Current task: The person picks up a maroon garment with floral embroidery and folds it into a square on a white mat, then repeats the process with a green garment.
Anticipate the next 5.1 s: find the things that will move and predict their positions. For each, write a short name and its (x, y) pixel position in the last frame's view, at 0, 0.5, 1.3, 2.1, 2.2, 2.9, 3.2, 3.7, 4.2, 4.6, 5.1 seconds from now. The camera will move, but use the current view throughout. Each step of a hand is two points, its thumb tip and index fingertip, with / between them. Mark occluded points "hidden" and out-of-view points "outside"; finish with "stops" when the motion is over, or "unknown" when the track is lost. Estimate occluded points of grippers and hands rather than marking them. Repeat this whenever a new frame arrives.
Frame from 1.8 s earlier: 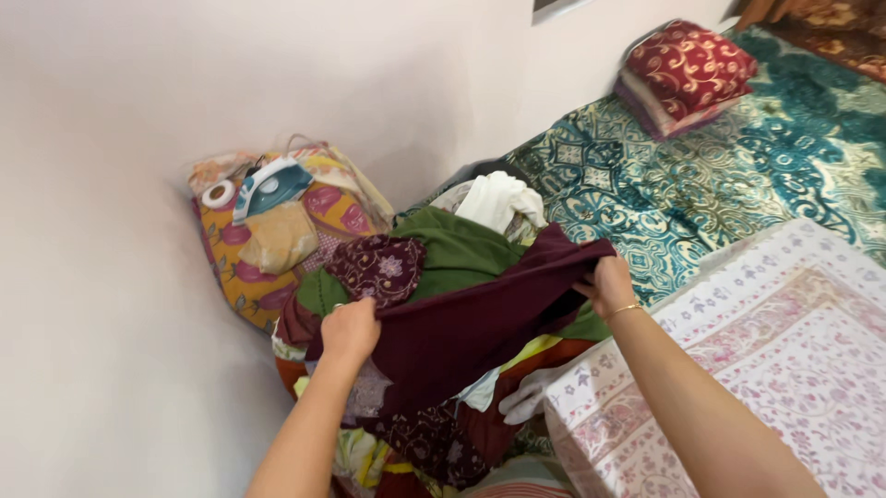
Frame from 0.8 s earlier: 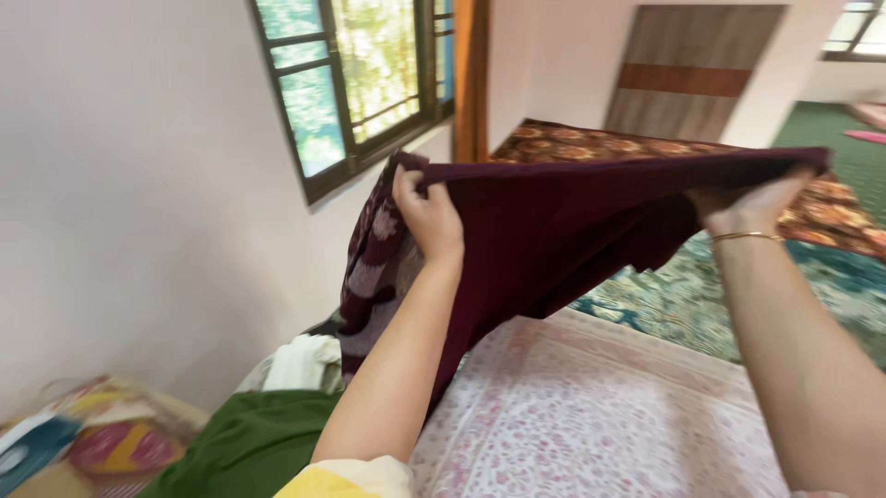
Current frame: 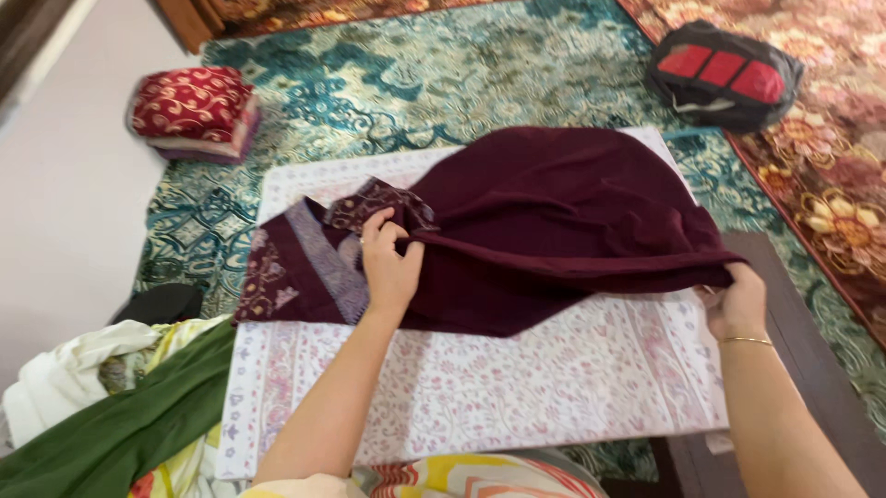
maroon garment with floral embroidery: (519, 228) (525, 234) (528, 276) (497, 288) (498, 293) (461, 281) (451, 253) (477, 230) (493, 240) (478, 260) (459, 275)
left hand: (413, 241)/(408, 242) (437, 299)/(425, 306) (383, 349)/(329, 333) (270, 374)/(254, 379) (280, 330)/(251, 343) (256, 303)/(259, 309) (229, 237)/(228, 245) (331, 220)/(302, 214) (322, 281)/(284, 286) (241, 365)/(230, 384) (200, 485)/(167, 493)
right hand: (724, 261)/(723, 254) (700, 298)/(689, 276) (565, 315)/(558, 296) (527, 287)/(513, 281) (502, 256)/(488, 249) (413, 208)/(416, 202) (421, 173)/(424, 173) (471, 176)/(475, 139) (492, 285)/(486, 262) (495, 298)/(487, 279) (512, 342)/(498, 310)

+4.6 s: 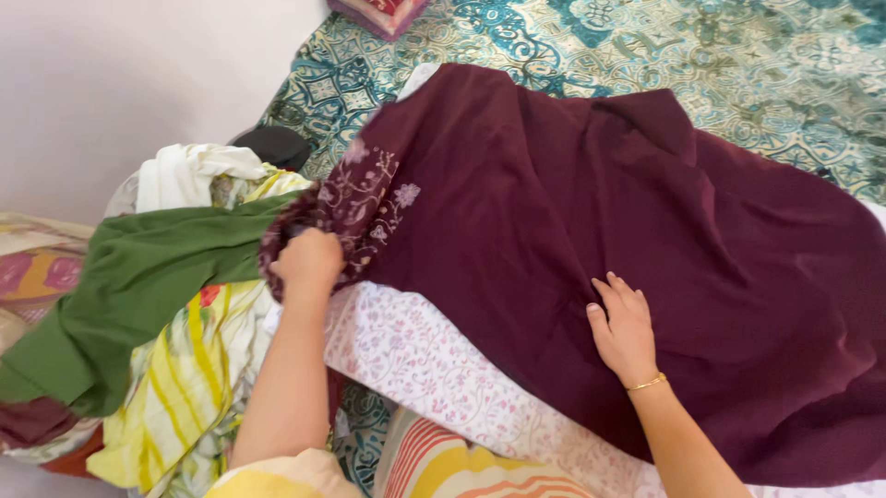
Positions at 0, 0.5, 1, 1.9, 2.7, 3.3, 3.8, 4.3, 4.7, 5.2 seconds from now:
maroon garment with floral embroidery: (595, 256) (565, 260) (595, 262) (595, 278) (604, 289) (601, 291) (587, 255) (601, 236) (616, 239) (627, 259)
left hand: (328, 236)/(312, 246) (256, 316)/(230, 308) (537, 366)/(539, 325) (547, 402)/(560, 394) (523, 416)/(530, 420) (598, 290)/(593, 247) (625, 251)/(617, 207) (632, 232)/(624, 191) (639, 235)/(641, 193) (633, 235)/(635, 196)
right hand: (593, 305)/(594, 281) (587, 360)/(591, 320) (732, 395)/(738, 376) (869, 454)/outside outside (835, 358)/(876, 344) (835, 243)/(824, 254) (800, 212)/(785, 207) outside (833, 301)/outside

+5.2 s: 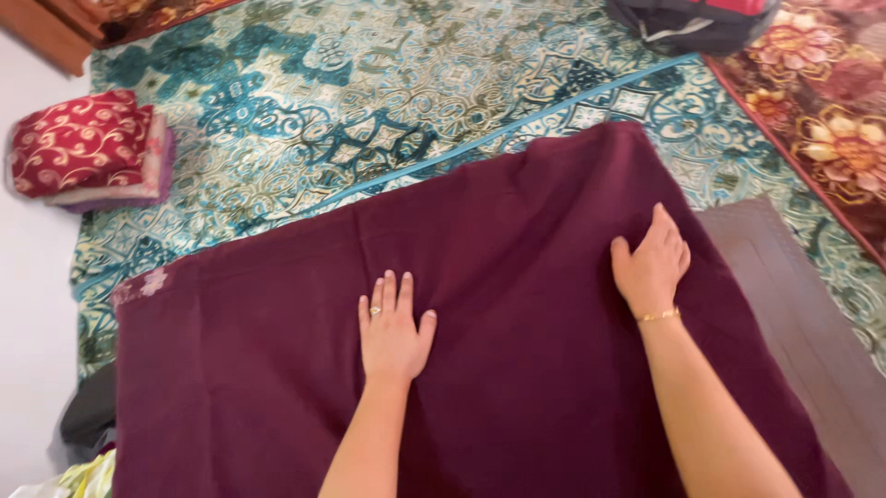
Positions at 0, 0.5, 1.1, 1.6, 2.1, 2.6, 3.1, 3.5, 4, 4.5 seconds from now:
maroon garment with floral embroidery: (443, 339) (451, 363) (441, 375) (458, 392) (423, 414) (424, 430) (394, 449) (380, 433) (334, 466) (402, 379)
left hand: (431, 315)/(407, 276) (426, 315)/(399, 282) (479, 425)/(446, 379) outside outside outside outside outside outside (184, 473)/(155, 438)
right hand: (620, 245)/(660, 207) (735, 372)/(778, 353) (826, 465)/(827, 482) outside (796, 496)/(777, 473) outside outside outside outside/(527, 487) (532, 397)/(515, 368)

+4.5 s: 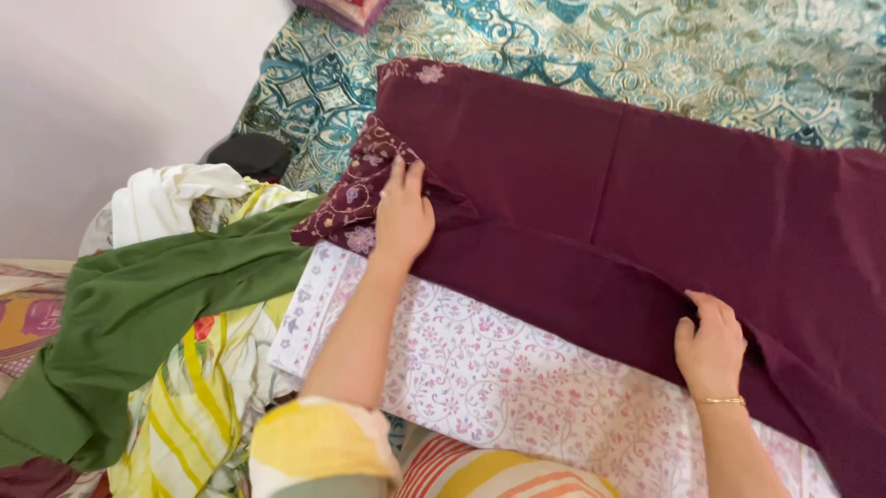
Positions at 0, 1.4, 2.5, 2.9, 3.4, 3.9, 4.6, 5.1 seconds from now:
maroon garment with floral embroidery: (616, 235) (578, 216) (588, 241) (588, 256) (583, 243) (575, 238) (597, 240) (587, 236)
left hand: (422, 199)/(419, 162) (310, 209)/(310, 224) (431, 208)/(425, 192) (408, 212)/(407, 201) (394, 208)/(394, 200) (390, 197)/(391, 189) (420, 248)/(406, 218) (447, 302)/(449, 281)
right hand: (691, 322)/(688, 293) (727, 346)/(748, 306) (794, 442)/(861, 436) (851, 488)/(856, 468) outside outside outside (851, 430)/(857, 410)

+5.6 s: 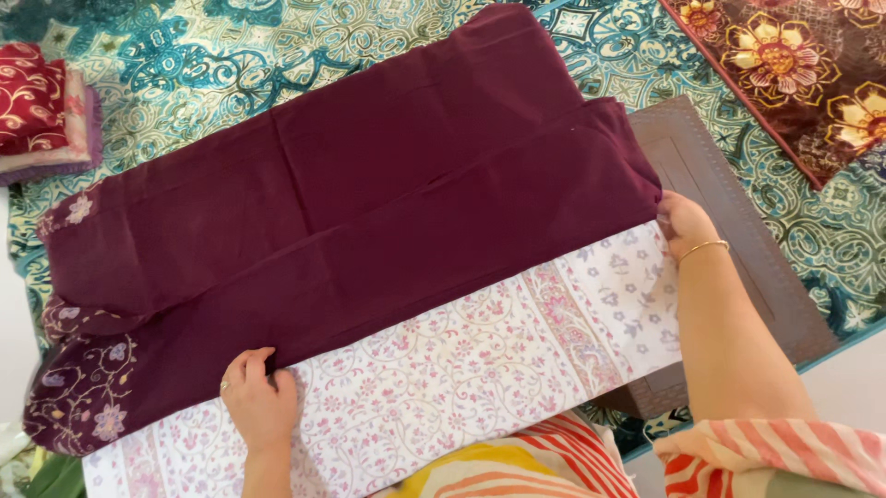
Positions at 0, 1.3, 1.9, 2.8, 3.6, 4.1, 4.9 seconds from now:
maroon garment with floral embroidery: (353, 221) (398, 199) (362, 215) (386, 249) (380, 256) (389, 245) (397, 243)
left hand: (273, 373)/(269, 351) (193, 441)/(200, 430) (107, 409)/(95, 408) outside (429, 329)/(404, 290) (427, 331)/(404, 294) (445, 334)/(421, 292)
right hand: (656, 209)/(647, 192) (562, 263)/(549, 260) (568, 213)/(553, 209) (638, 278)/(634, 272) (710, 204)/(724, 214) (719, 198)/(708, 199) (760, 215)/(756, 198)

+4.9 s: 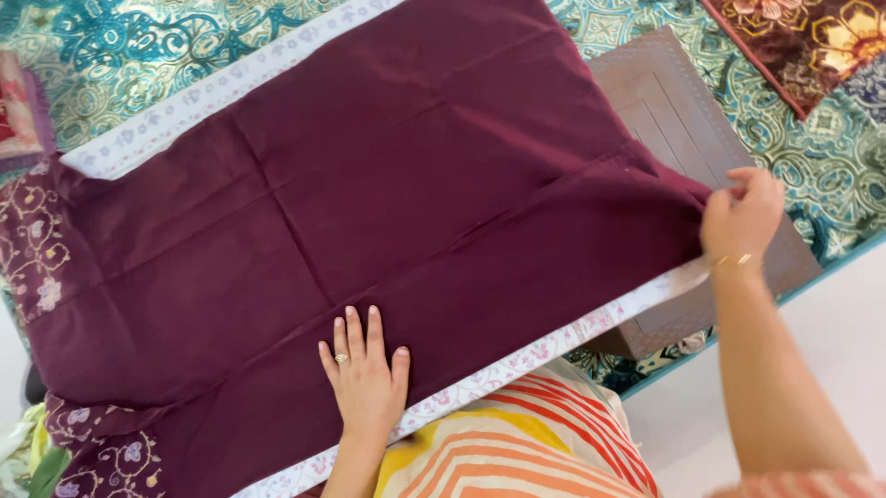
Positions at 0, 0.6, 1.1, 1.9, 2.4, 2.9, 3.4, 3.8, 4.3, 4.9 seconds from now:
maroon garment with floral embroidery: (346, 249) (347, 231) (351, 224) (365, 220) (346, 220) (343, 223) (352, 237) (368, 267) (384, 273) (388, 276)
left hand: (403, 350)/(373, 310) (442, 328)/(418, 280) (409, 284)/(383, 243) (366, 217)/(332, 176) (284, 142)/(252, 121) (251, 119)/(230, 96) (209, 153)/(194, 152) (175, 229)/(162, 224) (228, 321)/(224, 307) (241, 332)/(237, 320)
right hand: (725, 200)/(721, 181) (558, 220)/(536, 188) (511, 223)/(482, 192) (475, 140)/(462, 101) (442, 57)/(440, 18) (422, 15)/outside (443, 34)/(435, 29) (473, 69)/(467, 60) (546, 142)/(528, 132) (569, 152)/(552, 143)

